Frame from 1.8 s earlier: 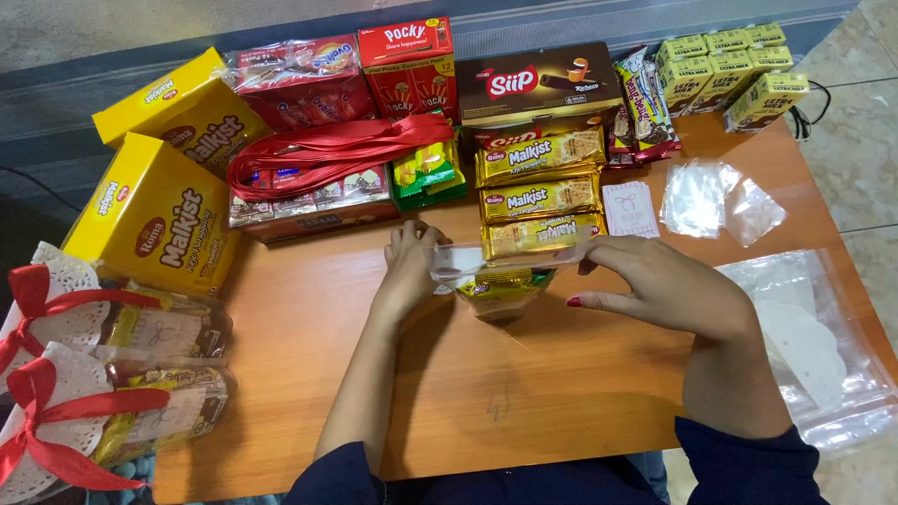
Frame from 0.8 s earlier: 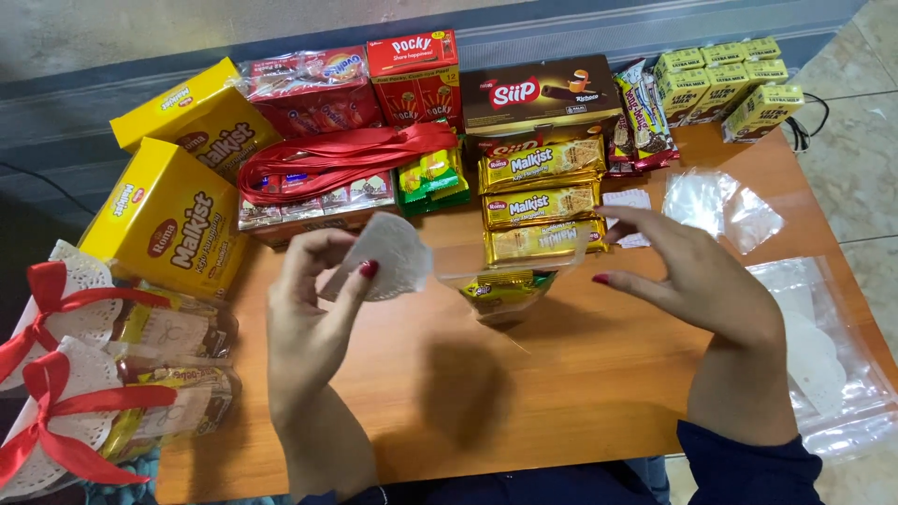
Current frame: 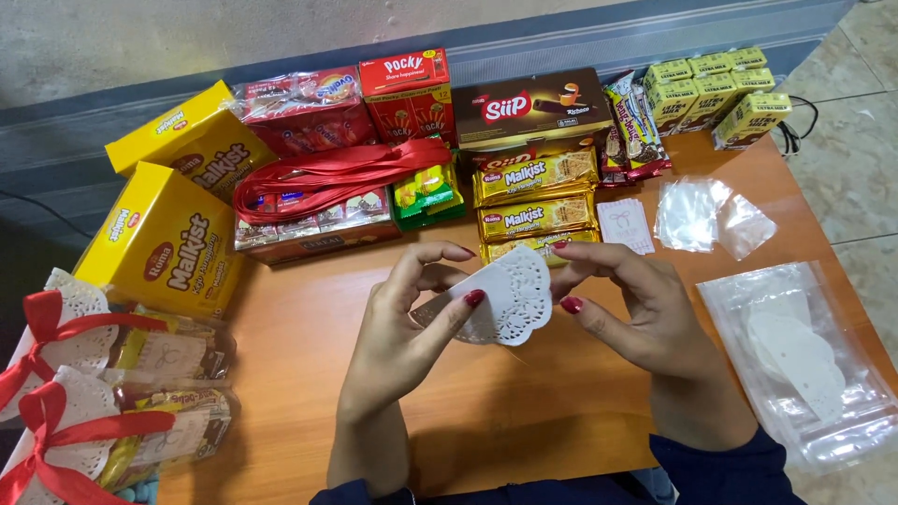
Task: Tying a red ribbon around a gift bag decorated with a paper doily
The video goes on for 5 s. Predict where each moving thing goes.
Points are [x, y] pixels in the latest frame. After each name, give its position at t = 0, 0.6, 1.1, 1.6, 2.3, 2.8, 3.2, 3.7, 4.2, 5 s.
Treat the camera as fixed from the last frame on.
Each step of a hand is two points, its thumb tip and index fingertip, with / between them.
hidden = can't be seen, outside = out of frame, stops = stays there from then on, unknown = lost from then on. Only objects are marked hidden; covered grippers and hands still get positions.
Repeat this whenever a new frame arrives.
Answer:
white paper doily: [498, 299] [509, 310] [525, 334] [541, 308] [536, 312] [529, 310] [531, 308] [525, 298] [526, 275] [515, 273]
left hand: [475, 295]/[467, 264] [483, 305]/[478, 276] [499, 320]/[505, 291] [491, 341]/[481, 273] [477, 353]/[480, 283] [487, 340]/[476, 275] [457, 304]/[470, 285] [446, 284]/[452, 265] [429, 277]/[438, 244] [442, 279]/[439, 243]
right hand: [568, 302]/[560, 249] [548, 322]/[555, 263] [554, 304]/[540, 280] [572, 284]/[587, 255] [587, 264]/[589, 253] [590, 278]/[585, 255] [591, 272]/[587, 260] [596, 271]/[597, 258] [622, 249]/[602, 230] [610, 248]/[595, 228]

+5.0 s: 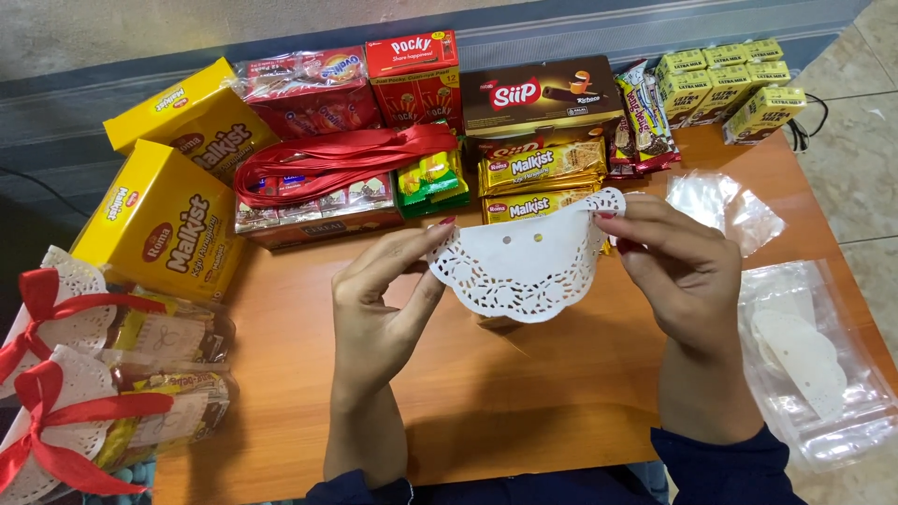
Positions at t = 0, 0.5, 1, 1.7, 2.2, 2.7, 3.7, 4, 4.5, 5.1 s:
clear gift bag of snacks: [498, 321] [498, 321] [498, 321] [498, 321] [508, 302] [507, 304] [507, 306] [507, 307] [506, 308] [503, 314]
left hand: [448, 266]/[447, 229] [422, 265]/[442, 227] [446, 252]/[452, 229] [455, 247]/[458, 240] [456, 248]/[459, 243] [458, 249]/[458, 245] [484, 255]/[495, 245] stops
right hand: [620, 240]/[606, 218] [622, 257]/[631, 204] [596, 234]/[594, 209] [578, 226]/[572, 218] [576, 226]/[572, 220] [574, 230]/[570, 221] [557, 245]/[541, 230] [553, 243]/[533, 233] stops

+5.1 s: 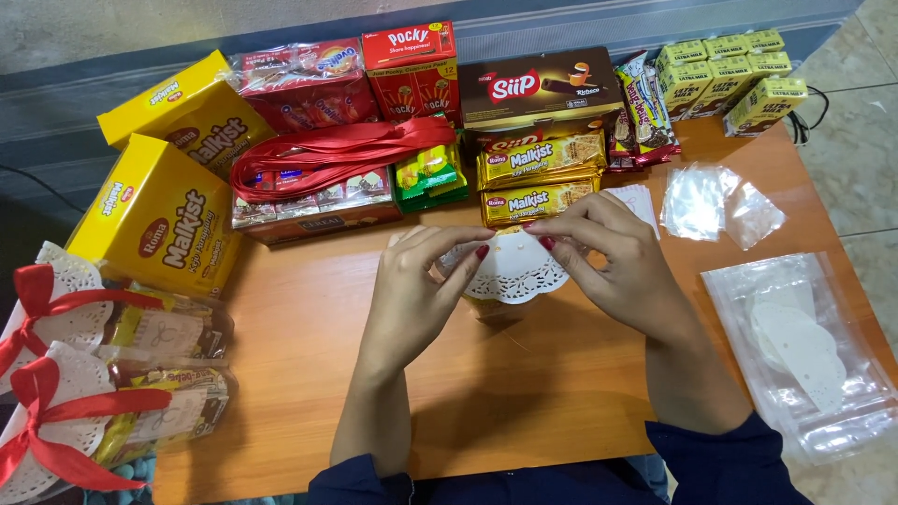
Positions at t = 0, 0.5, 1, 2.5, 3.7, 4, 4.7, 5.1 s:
red satin ribbon: hidden hidden hidden hidden [310, 152] [315, 151] [311, 146] [341, 265]
left hand: [480, 253]/[494, 237] [482, 261]/[494, 240] [485, 262]/[491, 239] [430, 239]/[406, 187] [247, 183]/[237, 171] [248, 198]/[239, 176] [227, 160]/[222, 158] [325, 272]/[289, 283]
right hand: [549, 239]/[527, 227] [548, 243]/[529, 228] [544, 251]/[528, 231] [568, 241]/[563, 208] [626, 211]/[628, 186] [627, 209]/[627, 187] [623, 215]/[626, 188] [622, 275]/[620, 224]

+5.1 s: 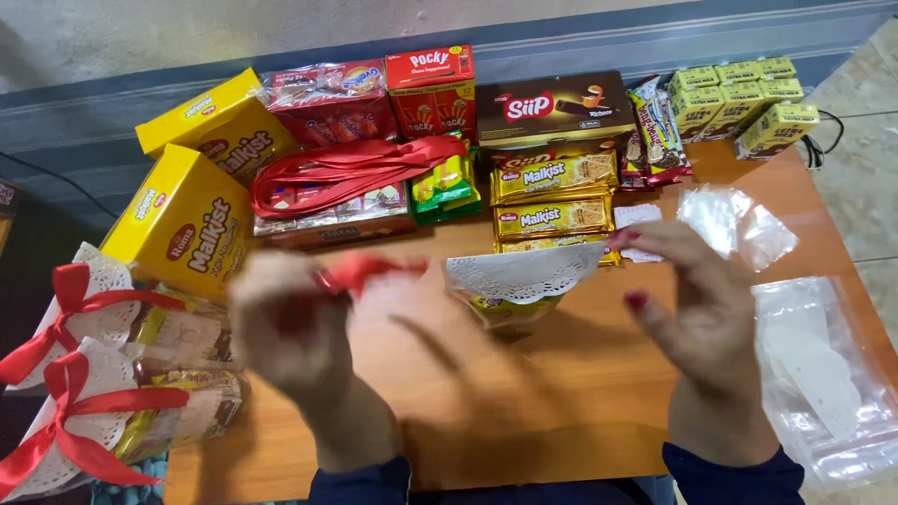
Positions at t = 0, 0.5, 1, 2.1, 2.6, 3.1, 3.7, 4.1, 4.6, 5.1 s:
red satin ribbon: [362, 272] [527, 346] [570, 277] [559, 334] [553, 337] [583, 312] [581, 302] [572, 325] stops
left hand: [347, 279]/[314, 288] [522, 345]/[518, 327] [446, 302]/[445, 286] [560, 348]/[537, 295] [538, 332]/[516, 272] [491, 267]/[500, 250] [497, 269]/[513, 255] stops
right hand: [629, 291]/[628, 241] [566, 342]/[546, 301] [729, 237]/[703, 234] [549, 378]/[561, 287] [544, 330]/[536, 317] [602, 264]/[590, 261] [567, 202]/[562, 200] [514, 251]/[508, 244] [514, 265]/[504, 259] [517, 274]/[511, 264]

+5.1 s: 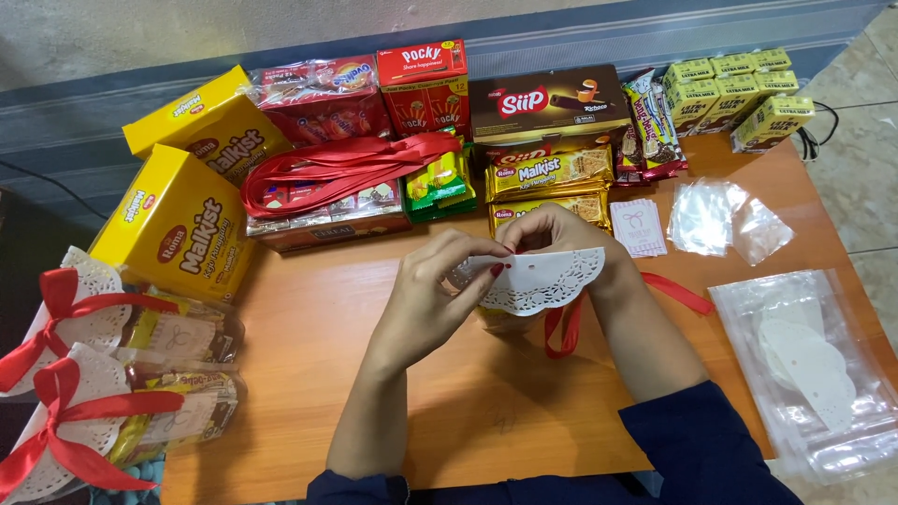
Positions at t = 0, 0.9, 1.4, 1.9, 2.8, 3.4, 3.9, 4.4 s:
white paper doily: [536, 279] [537, 275] [538, 275] [541, 276] [523, 282] [502, 281] [526, 273] [546, 269]
red satin ribbon: [564, 325] [562, 326] [562, 326] [563, 326] [565, 324] [470, 338] [514, 301] [510, 287]
clear gift bag of snacks: [512, 318] [513, 314] [515, 314] [517, 316] [517, 313] [517, 313] [523, 314] [536, 304]
left hand: [494, 271]/[509, 254] [487, 268]/[490, 260] [502, 267]/[495, 266] [502, 266]/[497, 270] [487, 289]/[487, 295] [364, 417]/[360, 436] [473, 328]/[459, 308] [502, 304]/[518, 271]
right hand: [513, 272]/[507, 263] [512, 271]/[499, 238] [512, 269]/[499, 232] [527, 249]/[500, 233] [529, 269]/[513, 258] [522, 271]/[514, 254] [618, 164]/[576, 158] [522, 256]/[501, 257]

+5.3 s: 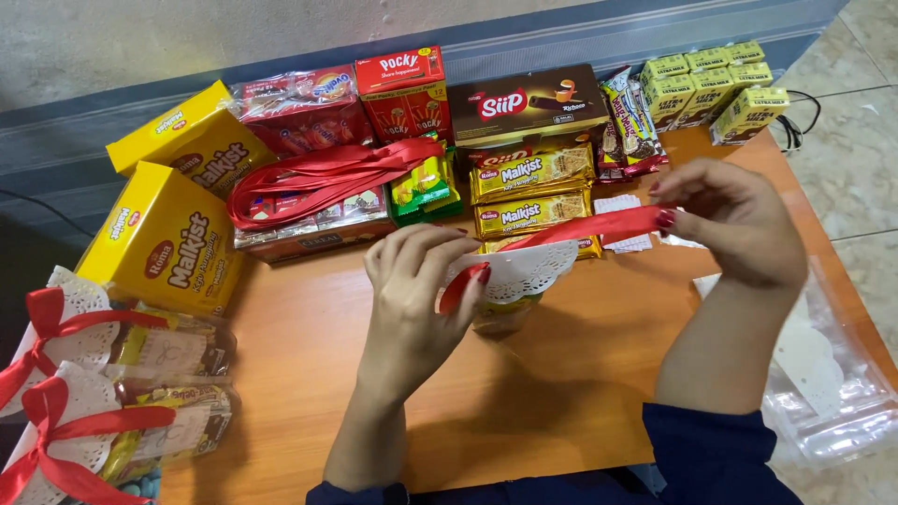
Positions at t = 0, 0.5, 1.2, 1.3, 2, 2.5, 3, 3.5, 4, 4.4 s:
white paper doily: [522, 271] [526, 258] [526, 258] [526, 258] [534, 256] stops
red satin ribbon: [568, 231] [654, 222] [582, 245] [566, 264] [591, 281] [626, 207] [570, 288] [548, 291] [543, 288] [548, 303]
left hand: [481, 268]/[475, 248] [458, 249]/[452, 232] [529, 286]/[511, 245] [557, 305]/[534, 254] [512, 259]/[522, 242] [509, 265]/[499, 236] [534, 290]/[531, 257] [537, 304]/[531, 282] [532, 299]/[529, 289] [510, 309]/[538, 306]
right hand: [666, 222]/[663, 191] [761, 206]/[777, 165] [640, 303]/[645, 293] [618, 324]/[610, 313] [652, 318]/[666, 293] [782, 166]/[789, 156] [587, 280]/[574, 270] [565, 289]/[557, 283] [543, 304]/[548, 293] [557, 319]/[552, 300]

